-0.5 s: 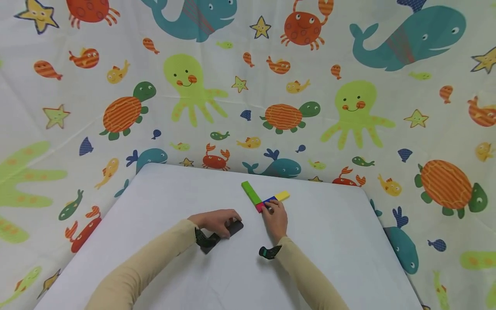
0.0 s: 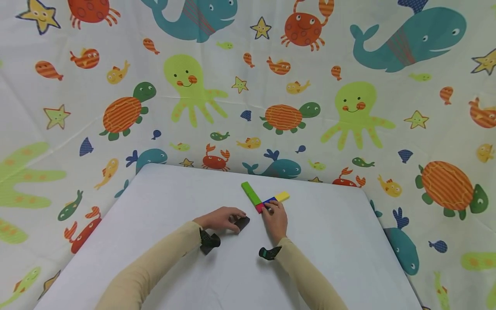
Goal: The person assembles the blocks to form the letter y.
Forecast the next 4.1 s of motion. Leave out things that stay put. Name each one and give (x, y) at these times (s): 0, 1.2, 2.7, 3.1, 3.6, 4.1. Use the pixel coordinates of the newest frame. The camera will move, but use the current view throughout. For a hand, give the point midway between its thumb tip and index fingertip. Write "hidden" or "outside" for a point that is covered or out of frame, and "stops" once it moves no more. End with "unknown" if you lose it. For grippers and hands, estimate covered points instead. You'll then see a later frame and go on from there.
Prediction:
dark gray rectangular block: (242, 223) (246, 213) (252, 212) stops
left hand: (239, 225) (243, 216) stops

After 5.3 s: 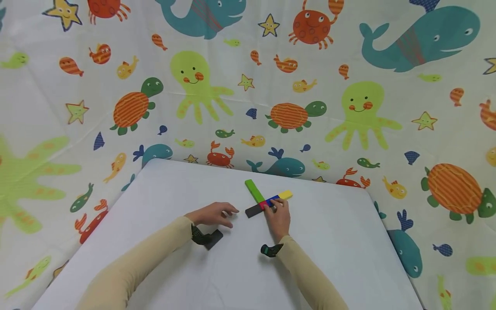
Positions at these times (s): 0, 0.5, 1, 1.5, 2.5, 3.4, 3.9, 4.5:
dark gray rectangular block: (213, 239) (213, 239) (218, 239) (220, 239) (236, 222) (239, 219) stops
left hand: (231, 220) (209, 236) (216, 242) (217, 241) (234, 225) (234, 224) (236, 222) (238, 221)

